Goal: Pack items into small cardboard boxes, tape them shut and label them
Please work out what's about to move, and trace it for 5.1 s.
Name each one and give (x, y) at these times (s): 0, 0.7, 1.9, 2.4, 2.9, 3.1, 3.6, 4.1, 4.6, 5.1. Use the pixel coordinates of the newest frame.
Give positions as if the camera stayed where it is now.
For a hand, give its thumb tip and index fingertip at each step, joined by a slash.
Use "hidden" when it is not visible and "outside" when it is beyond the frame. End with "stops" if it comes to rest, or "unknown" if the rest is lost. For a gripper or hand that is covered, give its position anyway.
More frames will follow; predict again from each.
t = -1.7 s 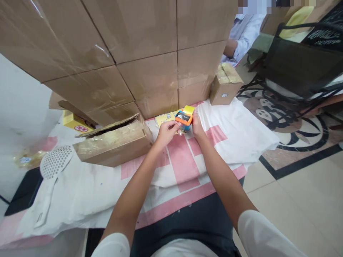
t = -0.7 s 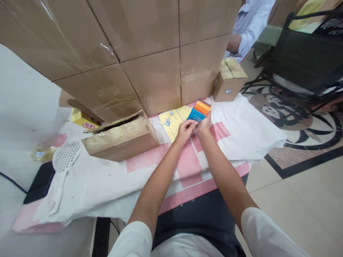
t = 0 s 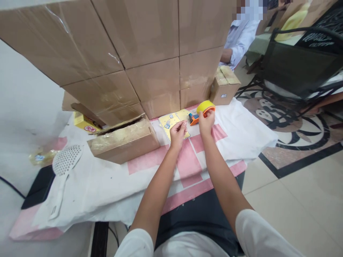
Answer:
orange and blue tape dispenser with yellow roll: (203, 113) (195, 116) stops
strip of clear tape: (185, 128) (178, 142) (87, 137) (70, 132) (91, 140) (94, 140) (96, 145) (105, 141) (110, 139) (110, 140)
left hand: (186, 121)/(187, 121) (176, 146)/(180, 141) (101, 145)/(106, 137) (102, 145)/(106, 136) (99, 147)/(104, 136) (93, 152)/(99, 137) (95, 160)/(106, 147) (99, 157)/(105, 147) (97, 157)/(103, 147) (101, 156)/(103, 146)
right hand: (203, 111)/(208, 113) (178, 142)/(179, 146) (91, 124)/(93, 134) (78, 121)/(81, 130) (93, 132)/(101, 135) (96, 133)/(101, 136) (103, 138)/(107, 137) (99, 136)/(108, 123) (99, 133)/(114, 131) (95, 136)/(114, 130)

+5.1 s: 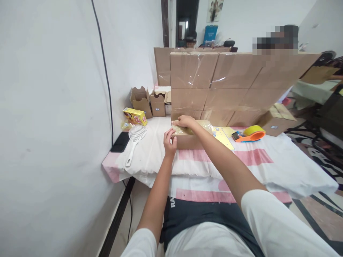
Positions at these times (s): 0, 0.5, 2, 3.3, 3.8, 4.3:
small taped cardboard box: (191, 135) (190, 135) hidden (279, 130) stops
left hand: (175, 136)/(175, 131) (175, 137)/(175, 131) (174, 138)/(176, 137) (177, 138)/(177, 139) (150, 117)/(145, 111) (145, 107)/(138, 97)
right hand: (171, 123)/(178, 124) (176, 128)/(178, 123) unknown

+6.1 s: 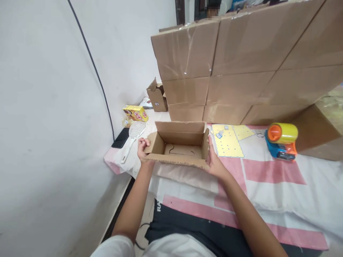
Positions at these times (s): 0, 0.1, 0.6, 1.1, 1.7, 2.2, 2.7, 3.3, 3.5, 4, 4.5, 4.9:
small cardboard box with notched flaps: (178, 145) (180, 145) (189, 139) (189, 140) (191, 142) (192, 140) (187, 142) (187, 141) (186, 142) (189, 142) (190, 143) (189, 139)
yellow snack box: (136, 113) (136, 113) (136, 112) (144, 83) (201, 147) (200, 145) (190, 142) (190, 142) (190, 142) (190, 142) hidden hidden
left hand: (144, 142)/(145, 142) (150, 138)/(149, 139) (144, 115)/(147, 107) (141, 86)/(116, 54) (197, 147)/(206, 134) (202, 144)/(208, 132) (157, 139)/(149, 122) (160, 162)/(154, 128) (162, 145)/(155, 126) (167, 137)/(159, 123) (187, 147)/(189, 135) (191, 140)/(191, 132)
right hand: (194, 166)/(209, 136) (194, 168)/(209, 137) (197, 162)/(213, 137) (197, 164)/(215, 138) (199, 161)/(218, 138) (199, 161)/(218, 138) (200, 161)/(213, 140) (201, 162)/(212, 139) (200, 160)/(211, 139) (217, 144)/(224, 125) (239, 145)/(243, 133) (272, 133)/(275, 134)

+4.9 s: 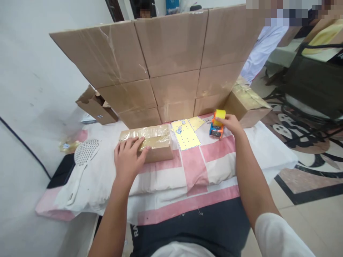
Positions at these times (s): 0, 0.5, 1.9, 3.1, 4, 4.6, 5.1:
orange and blue tape dispenser with yellow roll: (218, 124) (211, 124) (208, 126) (213, 126) (219, 126) (219, 127) (213, 125)
small cardboard box with notched flaps: (147, 144) (155, 139) (154, 143) stops
left hand: (147, 145)/(146, 138) (173, 146)/(167, 134) (207, 128)/(207, 135) (211, 137)/(211, 144) (214, 139)/(213, 145) (213, 140)/(208, 147) (213, 136)/(213, 140)
right hand: (214, 118)/(216, 119) (209, 119)/(209, 118) (215, 117)/(210, 125) (224, 116)/(214, 120) (233, 113)/(221, 119) (236, 112)/(222, 117) (225, 111)/(213, 117)

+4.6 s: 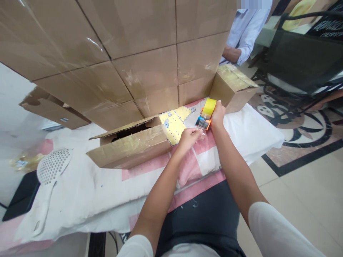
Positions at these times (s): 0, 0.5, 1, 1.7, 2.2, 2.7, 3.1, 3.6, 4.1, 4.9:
orange and blue tape dispenser with yellow roll: (207, 114) (201, 113) (207, 112) (200, 111) (198, 113) (205, 109) (202, 109) stops
small cardboard box with notched flaps: (130, 145) (130, 145) (130, 145) (130, 145) (130, 145) (130, 145) (130, 145) (130, 145) (130, 145) (139, 145)
strip of clear tape: (202, 134) (201, 134) (202, 135) (200, 132) (198, 126) (201, 130) (201, 133) (195, 140) (89, 124) (101, 133)
left hand: (202, 130)/(197, 138) (201, 126)/(202, 130) (205, 126)/(202, 134) (201, 123)/(202, 127) (200, 121)/(202, 125) (204, 125)/(205, 127) (206, 131)/(204, 125) (201, 134)/(198, 127) (99, 128)/(93, 114) (108, 135)/(100, 127)
right hand: (224, 96)/(210, 103) (212, 95)/(199, 104) (220, 95)/(208, 104) (209, 101)/(197, 108) (210, 98)/(195, 108) (214, 95)/(205, 103) (197, 109)/(201, 107) (203, 104)/(205, 108) (202, 107)/(203, 106) (217, 105)/(220, 106)

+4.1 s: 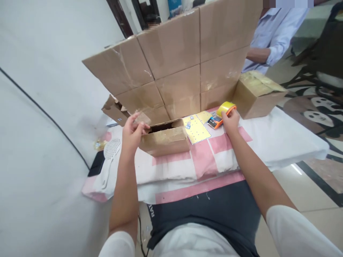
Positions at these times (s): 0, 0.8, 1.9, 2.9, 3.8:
strip of clear tape: (142, 120) (143, 128) (148, 136) stops
left hand: (147, 123)/(143, 115) (148, 130)/(143, 124) (131, 134)/(132, 129) (143, 133)/(131, 124) (145, 134)/(135, 129)
right hand: (222, 112)/(224, 111) (236, 110)/(239, 111) (169, 128)/(170, 120) stops

